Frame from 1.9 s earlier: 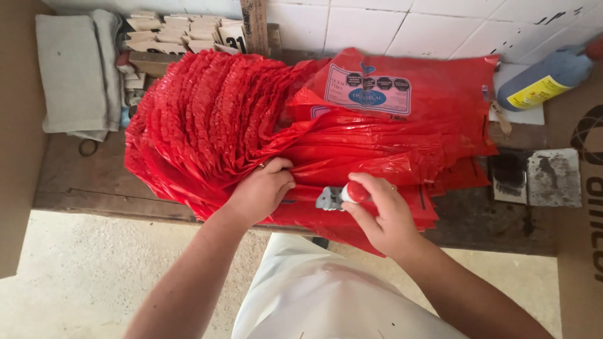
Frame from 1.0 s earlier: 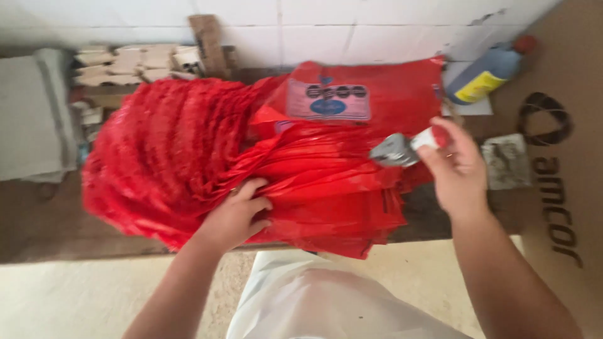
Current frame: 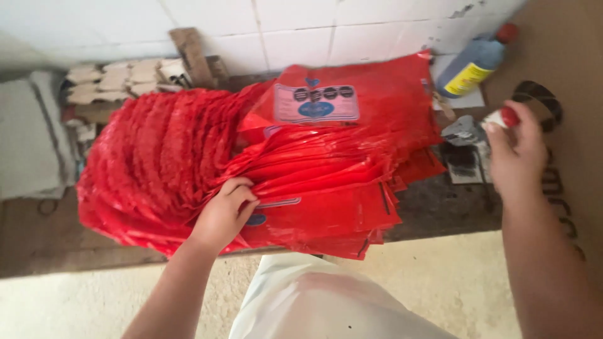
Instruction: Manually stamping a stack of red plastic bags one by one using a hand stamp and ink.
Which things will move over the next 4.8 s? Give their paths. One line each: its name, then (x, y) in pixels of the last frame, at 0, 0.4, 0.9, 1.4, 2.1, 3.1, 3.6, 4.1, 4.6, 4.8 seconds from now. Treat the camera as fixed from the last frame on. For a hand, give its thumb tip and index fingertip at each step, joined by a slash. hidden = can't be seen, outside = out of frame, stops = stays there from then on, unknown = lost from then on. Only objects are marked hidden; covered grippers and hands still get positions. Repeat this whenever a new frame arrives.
hand stamp with red and white handle: (479, 126) (298, 211) (350, 175) (322, 211) (333, 170) (408, 140) (478, 140) (488, 120) (291, 209) (297, 192)
left hand: (256, 203)/(253, 203) (252, 203)/(256, 201) (267, 224)/(267, 218) (261, 205)/(261, 204) (266, 218)/(265, 212) (264, 232)/(264, 221) (261, 219)/(261, 220) (257, 204)/(256, 206) (257, 198)/(254, 198) (269, 241)/(273, 220)
right hand: (493, 127)/(509, 104) (299, 220)/(295, 197) (364, 176)/(370, 143) (328, 219)/(327, 188) (344, 169)/(348, 138) (424, 144)/(439, 117) (486, 143)/(493, 122) (501, 123)/(518, 100) (287, 219)/(283, 199) (296, 193)/(293, 168)

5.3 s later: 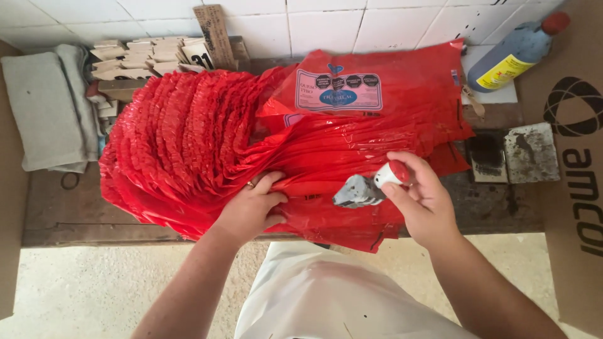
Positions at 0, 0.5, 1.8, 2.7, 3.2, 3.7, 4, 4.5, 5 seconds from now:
hand stamp with red and white handle: (372, 185) (321, 208) (519, 131) (416, 183) (304, 199) (360, 164) (336, 206) (359, 181) (336, 191)
left hand: (283, 221)/(286, 201) (277, 189)/(277, 185) (271, 191)/(267, 191) (279, 224)/(271, 224) (272, 189)/(267, 183) (280, 214)/(279, 207) (279, 197)/(275, 194) (281, 206)/(274, 200) (279, 196)/(274, 194)
right hand: (387, 188)/(393, 155) (326, 217)/(325, 193) (532, 137)/(544, 113) (435, 186)/(442, 156) (304, 209)/(301, 187) (372, 163)/(382, 132) (343, 214)/(346, 183) (372, 184)/(381, 153) (345, 199)/(352, 169)

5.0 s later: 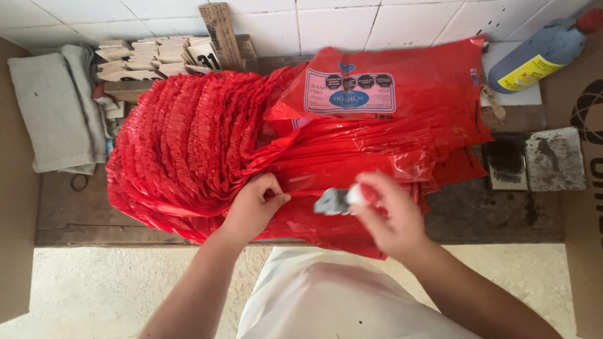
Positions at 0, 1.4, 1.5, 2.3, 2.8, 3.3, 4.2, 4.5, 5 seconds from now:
hand stamp with red and white handle: (345, 199) (534, 137) (536, 137) (315, 216) (385, 183) (329, 223) (373, 191) (351, 208) (315, 195)
left hand: (287, 199)/(281, 198) (275, 203)/(273, 197) (273, 200)/(270, 196) (286, 228)/(287, 201) (285, 220)/(285, 219) (283, 191)/(281, 189) (285, 206)/(285, 203) (285, 202)/(285, 200) (285, 219)/(293, 203)
right hand: (355, 208)/(362, 176) (545, 142)/(554, 117) (548, 142)/(560, 116) (317, 228)/(309, 210) (400, 189)/(412, 154) (334, 232)/(334, 207) (387, 195)/(394, 163) (361, 213)/(367, 181) (316, 199)/(310, 174)

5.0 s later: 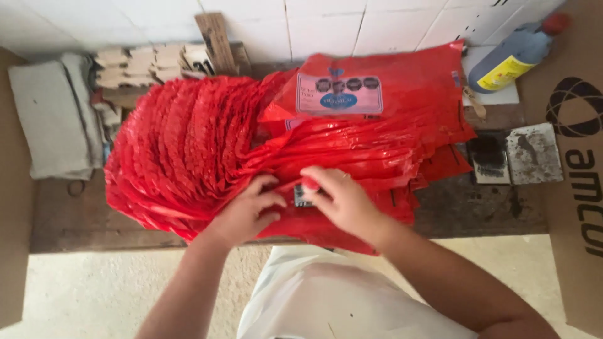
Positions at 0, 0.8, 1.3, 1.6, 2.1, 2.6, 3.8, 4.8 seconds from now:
hand stamp with red and white handle: (306, 191) (509, 138) (511, 135) (504, 124) (303, 200) (362, 173) (345, 172) (511, 129)
left hand: (279, 216)/(286, 201) (279, 214)/(274, 214) (274, 208)/(273, 205) (271, 195)/(271, 193) (270, 204)/(273, 203) (279, 209)/(277, 204) (282, 205)/(281, 200) (279, 228)/(281, 209)
right hand: (308, 195)/(302, 171) (518, 143)/(528, 120) (520, 137)/(529, 114) (527, 125)/(547, 97) (300, 208)/(296, 186) (380, 172)/(386, 140) (355, 169)/(361, 138) (525, 136)/(544, 110)

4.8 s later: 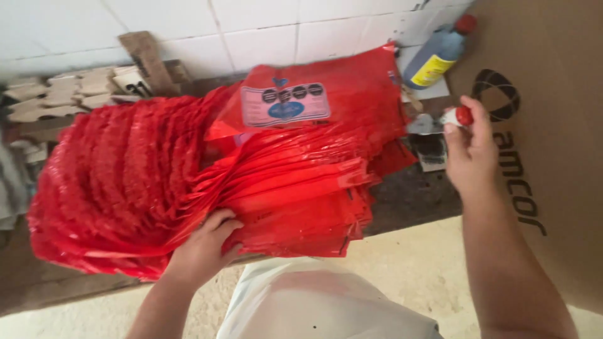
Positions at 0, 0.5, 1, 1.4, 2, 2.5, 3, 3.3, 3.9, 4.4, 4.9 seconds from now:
hand stamp with red and white handle: (440, 121) (441, 124) (441, 125) (329, 201) (289, 175) (263, 223) (348, 146) (455, 124) (444, 120) (434, 122) (251, 216)
stack of red plastic bags: (226, 170) (228, 169) (232, 169) (238, 166) (239, 166) (237, 166) (232, 166) (225, 172) (230, 169) (235, 168) (237, 164)
left hand: (241, 246)/(241, 226) (226, 238)/(228, 227) (225, 221)/(222, 219) (221, 209)/(217, 205) (236, 239)/(235, 223) (231, 211)/(228, 207) (239, 253)/(240, 224) (238, 246)/(235, 230) (224, 235)/(223, 225) (219, 215)/(214, 210) (224, 217)/(218, 198)
right hand: (452, 126)/(463, 101) (451, 128)/(452, 106) (449, 127)/(455, 105) (346, 200)/(347, 171) (298, 174)/(299, 142) (267, 233)/(260, 212) (364, 147)/(370, 116) (464, 127)/(471, 104) (453, 123)/(456, 100) (449, 122)/(464, 96) (250, 224)/(241, 204)

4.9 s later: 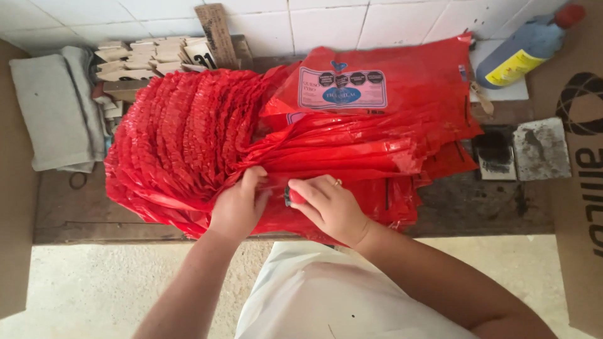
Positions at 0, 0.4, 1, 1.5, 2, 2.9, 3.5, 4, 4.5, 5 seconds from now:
hand stamp with red and white handle: (295, 196) (347, 157) (295, 194) (363, 170) (334, 204) (509, 123) (516, 130) (366, 194) (315, 171) (333, 198)
left hand: (267, 194)/(264, 175) (275, 204)/(274, 198) (275, 211)/(276, 198) (279, 204)/(278, 201) (275, 192)/(274, 193) (279, 204)/(279, 203) (275, 194)/(274, 190) (275, 185)/(271, 181) (273, 231)/(276, 210) (274, 192)/(271, 187)
right hand: (293, 204)/(288, 183) (358, 154)/(368, 123) (295, 202)/(291, 180) (377, 166)/(385, 137) (342, 209)/(347, 177) (521, 131)/(543, 102) (527, 134)/(538, 109) (377, 200)/(379, 169) (317, 171)/(319, 142) (341, 205)/(341, 174)

